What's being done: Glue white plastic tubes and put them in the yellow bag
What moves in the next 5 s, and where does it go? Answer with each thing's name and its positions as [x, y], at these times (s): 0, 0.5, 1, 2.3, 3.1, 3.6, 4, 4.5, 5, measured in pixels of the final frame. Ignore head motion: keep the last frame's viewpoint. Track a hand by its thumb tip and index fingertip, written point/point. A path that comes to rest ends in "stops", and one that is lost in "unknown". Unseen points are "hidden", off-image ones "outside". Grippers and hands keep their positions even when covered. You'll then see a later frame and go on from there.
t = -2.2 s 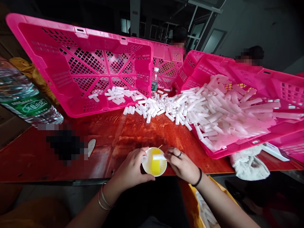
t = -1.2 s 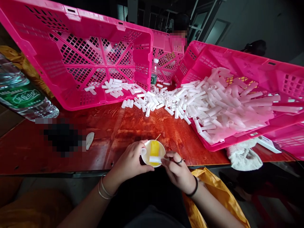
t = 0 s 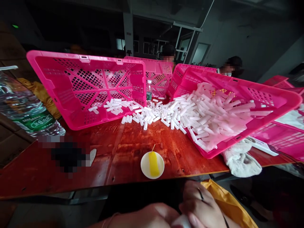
white plastic tube: hidden hidden [169, 133] [157, 165] [157, 169] [160, 164] [158, 166] [168, 189] hidden
translucent plastic cap: hidden [123, 118] [119, 132] [144, 161] [143, 161] [145, 162] [145, 165] [164, 194] hidden
left hand: [183, 226]/outside [124, 120]/[124, 119] [120, 136]/[121, 136] [151, 182]/[149, 156] [151, 180]/[148, 156] [143, 166]/[148, 159] [144, 169]/[149, 161] [169, 193]/[171, 209] [96, 135]/[100, 130]
right hand: [183, 211]/[178, 211] [178, 139]/[178, 142] [171, 136]/[168, 133] [164, 169]/[159, 167] [163, 173]/[160, 167] [165, 167]/[164, 163] [165, 166]/[163, 165] [167, 177]/[172, 191] unknown

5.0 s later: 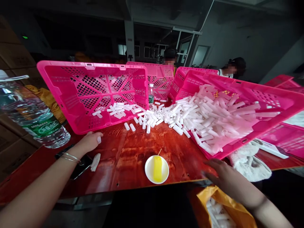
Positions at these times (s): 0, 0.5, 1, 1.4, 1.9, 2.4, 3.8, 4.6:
white plastic tube: [178, 130] [174, 138] [160, 160] [161, 166] [162, 171] [163, 179] hidden hidden
translucent plastic cap: [99, 139] [126, 151] [133, 163] [146, 170] [147, 171] [147, 171] hidden hidden
white plastic tube: hidden hidden [175, 133] [175, 133] [175, 133] [175, 133] [124, 156] [170, 160]
left hand: [100, 139]/[104, 134] [129, 154]/[129, 150] [130, 166]/[135, 161] [158, 197]/[150, 166] [156, 191]/[152, 163] [157, 190]/[152, 163] [121, 154]/[130, 151] [130, 126]/[129, 124]

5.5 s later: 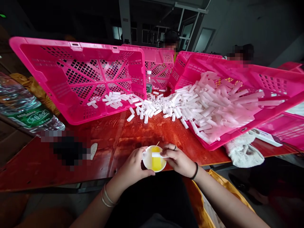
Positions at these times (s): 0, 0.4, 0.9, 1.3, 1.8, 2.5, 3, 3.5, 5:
white plastic tube: [159, 155] [160, 159] [161, 165] [162, 165] [160, 165] [169, 171] [207, 191] [241, 209] hidden
translucent plastic cap: [144, 155] [144, 155] [144, 156] [144, 155] [144, 154] [161, 172] [199, 190] [231, 205] hidden
left hand: [152, 173]/[148, 149] [153, 173]/[149, 150] [153, 173]/[149, 150] [153, 174]/[149, 151] [153, 173]/[149, 152] [162, 178]/[163, 176] outside [169, 189]/[168, 162] [153, 174]/[146, 141]
right hand: [163, 158]/[159, 156] [167, 164]/[161, 162] [167, 169]/[163, 160] [168, 168]/[164, 163] [169, 171]/[163, 168] [175, 170]/[173, 174] outside [239, 207]/[245, 219] [160, 144]/[157, 148]

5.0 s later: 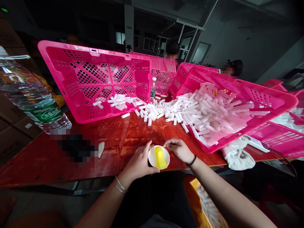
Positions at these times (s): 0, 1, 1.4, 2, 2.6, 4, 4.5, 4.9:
small white bowl: [159, 158] [159, 157] [160, 157] [161, 156] [161, 157] [152, 138] stops
yellow sponge on a stick: [160, 158] [160, 156] [161, 156] [162, 156] [159, 156] [151, 138] stops
small clear bottle with green label: [153, 89] [153, 89] [153, 89] [153, 89] [153, 89] [153, 89] [152, 90] [180, 82]
right hand: [165, 145]/[162, 148] [169, 145]/[167, 148] [176, 157]/[171, 158] [171, 158]/[169, 160] [168, 148]/[165, 150] [156, 98]/[158, 94] [148, 90]/[149, 91] [173, 86]/[177, 81]

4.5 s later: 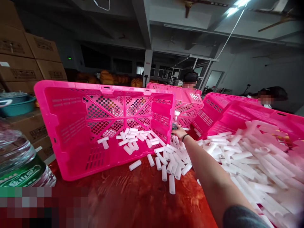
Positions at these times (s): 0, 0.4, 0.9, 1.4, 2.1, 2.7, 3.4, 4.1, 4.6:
small clear bottle with green label: [175, 125] [238, 129] outside hidden outside outside outside outside outside
right hand: [170, 125]/[170, 126] [224, 137]/[227, 126] outside unknown

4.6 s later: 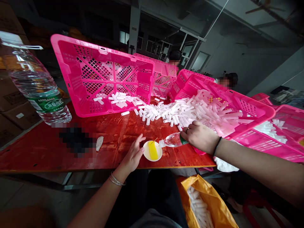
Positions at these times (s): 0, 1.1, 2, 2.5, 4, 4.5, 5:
small clear bottle with green label: [181, 139] [180, 139] [174, 138] [174, 138] [174, 168] [189, 140] [156, 90]
left hand: [142, 147]/[142, 135] [140, 146]/[140, 135] [137, 144]/[137, 134] [135, 144]/[136, 134] [136, 145]/[136, 136] [134, 137]/[133, 133] [135, 120]/[135, 119]
right hand: [186, 134]/[187, 136] [185, 134]/[185, 136] [178, 133]/[176, 132] [178, 133]/[179, 135] [179, 169]/[167, 169] [196, 138]/[171, 134] [153, 91]/[157, 89]

